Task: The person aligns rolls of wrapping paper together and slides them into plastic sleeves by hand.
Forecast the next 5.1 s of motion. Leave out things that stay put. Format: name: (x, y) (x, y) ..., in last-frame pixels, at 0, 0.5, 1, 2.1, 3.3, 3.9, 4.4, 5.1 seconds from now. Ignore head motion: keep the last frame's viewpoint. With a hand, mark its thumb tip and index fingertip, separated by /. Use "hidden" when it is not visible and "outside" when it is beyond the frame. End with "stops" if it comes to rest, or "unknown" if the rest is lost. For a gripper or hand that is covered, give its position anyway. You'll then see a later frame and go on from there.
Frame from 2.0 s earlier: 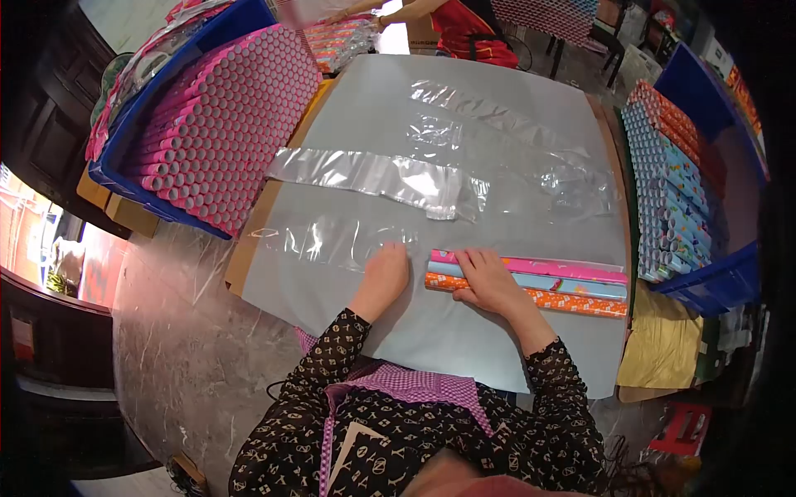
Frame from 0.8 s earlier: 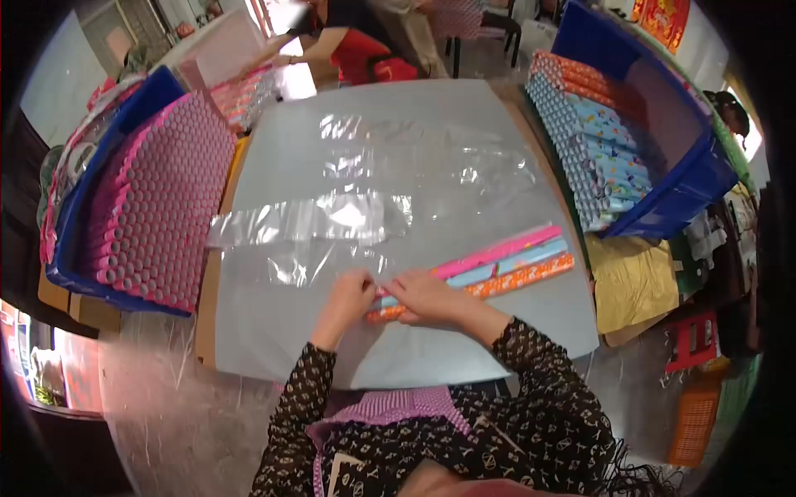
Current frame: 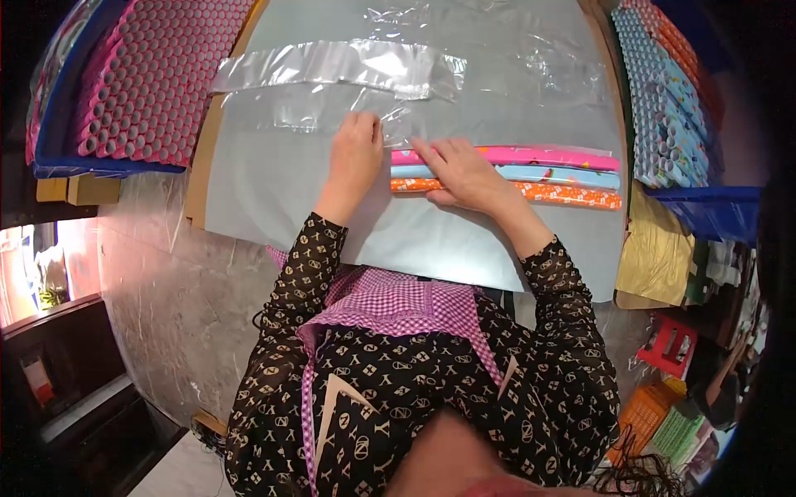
bundle of pink, blue and orange wrapping paper rolls: (510, 173) (505, 174) (503, 163) (500, 164) (495, 167) (507, 170) (504, 171) (490, 175)
clear plastic sleeve: (313, 112) (318, 120) (313, 124) (307, 141) (307, 156) (316, 150) stops
left hand: (376, 125)/(375, 121) (373, 143)/(371, 141) (378, 151)/(376, 145) (387, 161)/(382, 157) (380, 179)/(386, 131) (395, 186)/(403, 138) (397, 186)/(402, 138) (406, 191)/(415, 134)
right hand: (435, 193)/(418, 144) (435, 190)/(420, 149) (433, 176)/(417, 136) (422, 172)/(411, 136) (408, 175)/(399, 126) (439, 194)/(433, 130) (565, 218)/(569, 152) (562, 210)/(562, 168)

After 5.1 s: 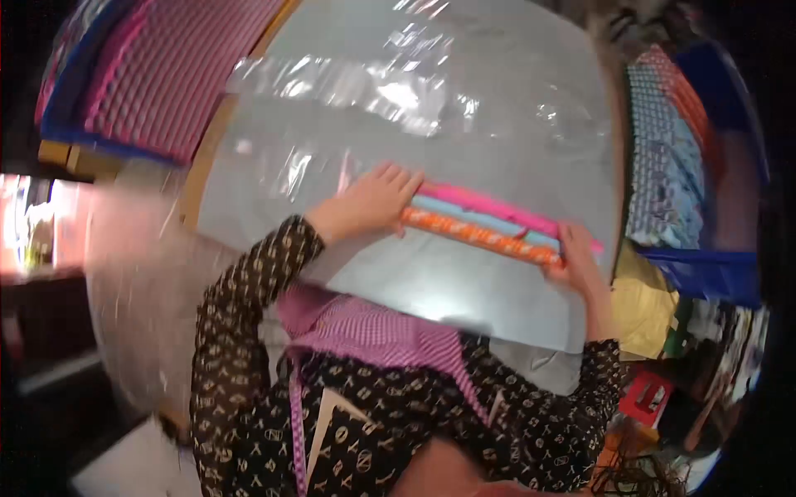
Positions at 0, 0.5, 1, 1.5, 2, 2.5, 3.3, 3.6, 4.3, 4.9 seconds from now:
bundle of pink, blue and orange wrapping paper rolls: (485, 222) (507, 240) (482, 224) (466, 213) (452, 203) (460, 210) (497, 235) (498, 238) (453, 207) (444, 210)
clear plastic sleeve: (317, 174) (341, 165) (349, 174) (375, 181) (361, 175) (342, 173) (413, 194) (405, 193) (363, 173) (374, 179)
left hand: (401, 228)/(418, 173) (427, 247)/(459, 191) (474, 266)/(503, 213) (498, 273)/(525, 220) (504, 262)/(529, 219) (455, 254)/(483, 191) (453, 262)/(474, 195) (451, 260)/(473, 192) (452, 242)/(466, 187) (460, 253)/(480, 197)
right hand: (550, 263)/(557, 222) (546, 287)/(564, 248) (539, 281)/(553, 241) (529, 269)/(539, 232) (504, 259)/(519, 227) (511, 264)/(522, 233) (534, 297)/(559, 245) (535, 296)/(560, 244) (558, 268)/(564, 246) (560, 273)/(564, 260)

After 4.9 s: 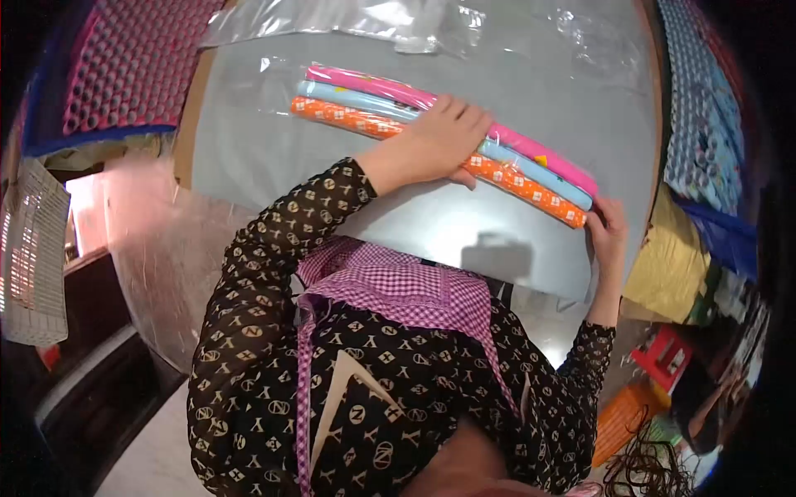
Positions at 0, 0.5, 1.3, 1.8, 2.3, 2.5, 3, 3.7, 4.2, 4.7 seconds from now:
bundle of pink, blue and orange wrapping paper rolls: (450, 133) (425, 120) (394, 106) (390, 106) (364, 92) (356, 92) (348, 91) (360, 96) (361, 96) (346, 90)
clear plastic sleeve: (361, 103) (353, 100) (355, 94) (368, 94) (353, 90) (355, 91) (349, 91) (383, 103) (397, 110) (367, 95)
left hand: (469, 182)/(489, 116) (482, 190)/(497, 125) (500, 198)/(520, 130) (465, 176)/(489, 113) (468, 182)/(490, 125) (471, 181)/(487, 126) (479, 177)/(503, 117) (470, 190)/(501, 109) stops
right hand: (589, 213)/(594, 198) (569, 197)/(571, 183) (544, 179)/(545, 163) (522, 175)/(527, 162) (499, 160)/(503, 155) (491, 154)/(493, 151) (483, 146)/(484, 145) (523, 153)/(518, 163) (552, 187)/(546, 193) (553, 167)/(537, 174)

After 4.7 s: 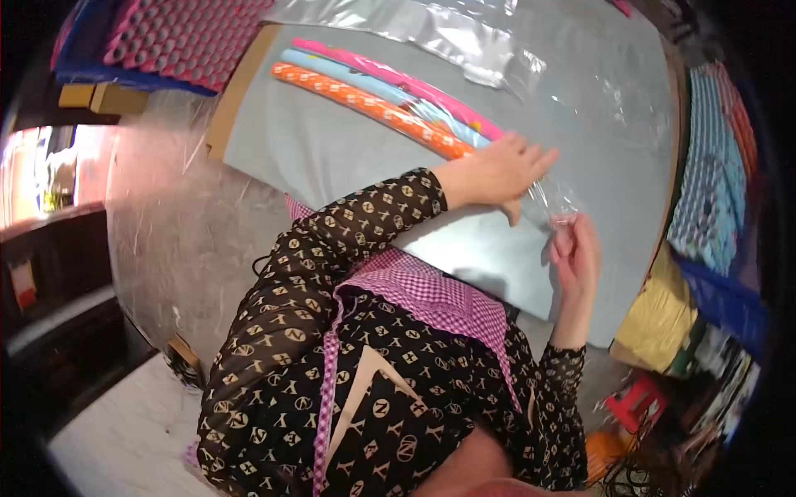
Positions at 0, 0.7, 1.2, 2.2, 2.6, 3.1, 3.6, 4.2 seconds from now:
clear plastic sleeve: (429, 113) (411, 105) (425, 112) (408, 102) (404, 101) (405, 99) (402, 102) (414, 107)
left hand: (510, 219)/(550, 153) (506, 219)/(544, 156) (456, 174)/(468, 100) (447, 175)/(460, 100) stops
right hand: (583, 216)/(567, 219) (539, 194)/(533, 191) (537, 187)/(528, 187) (530, 176)/(531, 185) (530, 173)/(532, 187) (529, 173)/(538, 187) (529, 175)/(533, 192) (536, 166)/(535, 177)

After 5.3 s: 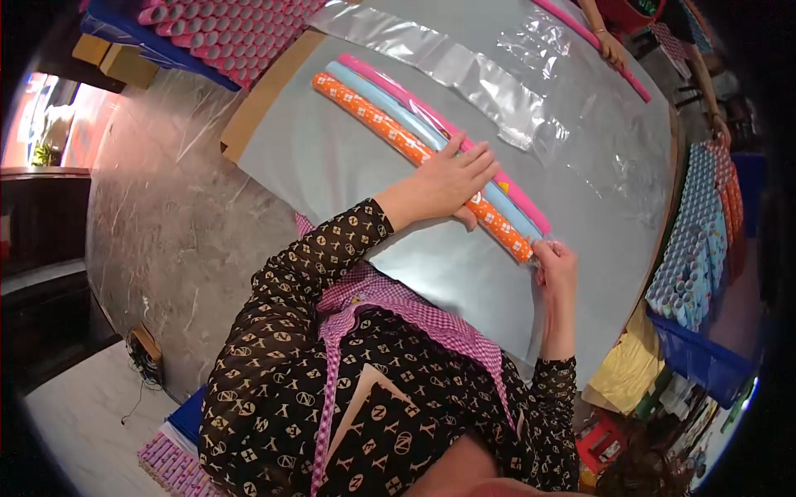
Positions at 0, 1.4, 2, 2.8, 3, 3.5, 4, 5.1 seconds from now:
bundle of pink, blue and orange wrapping paper rolls: (438, 147) (436, 146) (442, 154) (451, 157) (444, 156) (434, 162) (417, 160) (439, 172)
clear plastic sleeve: (440, 149) (439, 148) (444, 155) (454, 159) (445, 159) (435, 164) (420, 165) (441, 175)
left hand: (470, 227)/(495, 163) (469, 228)/(492, 164) (470, 231)/(494, 172) (472, 228)/(497, 166) (471, 226)/(494, 168) (472, 242)/(495, 177) stops
right hand: (536, 241)/(537, 251) (526, 254)/(525, 261) (525, 248)/(530, 263) (535, 236)/(532, 245) (534, 236)/(533, 250) (547, 237)/(544, 242) (542, 235)/(541, 241) (530, 245)/(525, 253)

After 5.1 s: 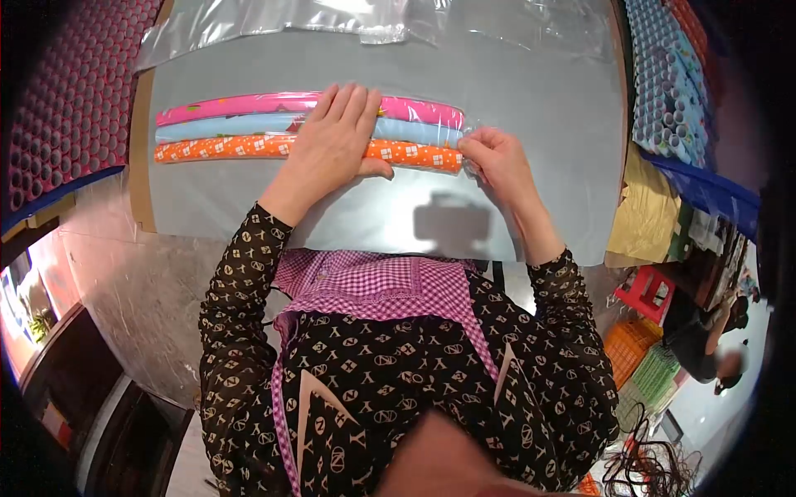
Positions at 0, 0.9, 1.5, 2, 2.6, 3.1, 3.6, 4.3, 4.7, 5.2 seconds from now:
bundle of pink, blue and orange wrapping paper rolls: (307, 125) (278, 117) (296, 123) (311, 125) (293, 128) (283, 123) (286, 119) (295, 127) (305, 130) (288, 128)
clear plastic sleeve: (313, 125) (286, 115) (327, 123) (336, 124) (305, 129) (292, 117) (291, 117) (303, 129) (309, 127) (293, 127)
left hand: (388, 172)/(373, 92) (382, 168)/(363, 95) (382, 173)/(369, 96) (385, 174)/(369, 91) (377, 175)/(357, 91) (386, 168)/(368, 96) (461, 168)/(465, 138) (463, 155)/(460, 145) (428, 131)/(440, 104) (342, 123)/(326, 98)
right hand: (459, 142)/(459, 152) (454, 152)/(460, 167) (563, 141)/(559, 138) (468, 164)/(474, 108) (464, 163)/(470, 175) (466, 131)/(474, 147) (466, 140)/(472, 149) (475, 159)/(475, 136) (474, 150)/(465, 144) (452, 147)/(454, 147)

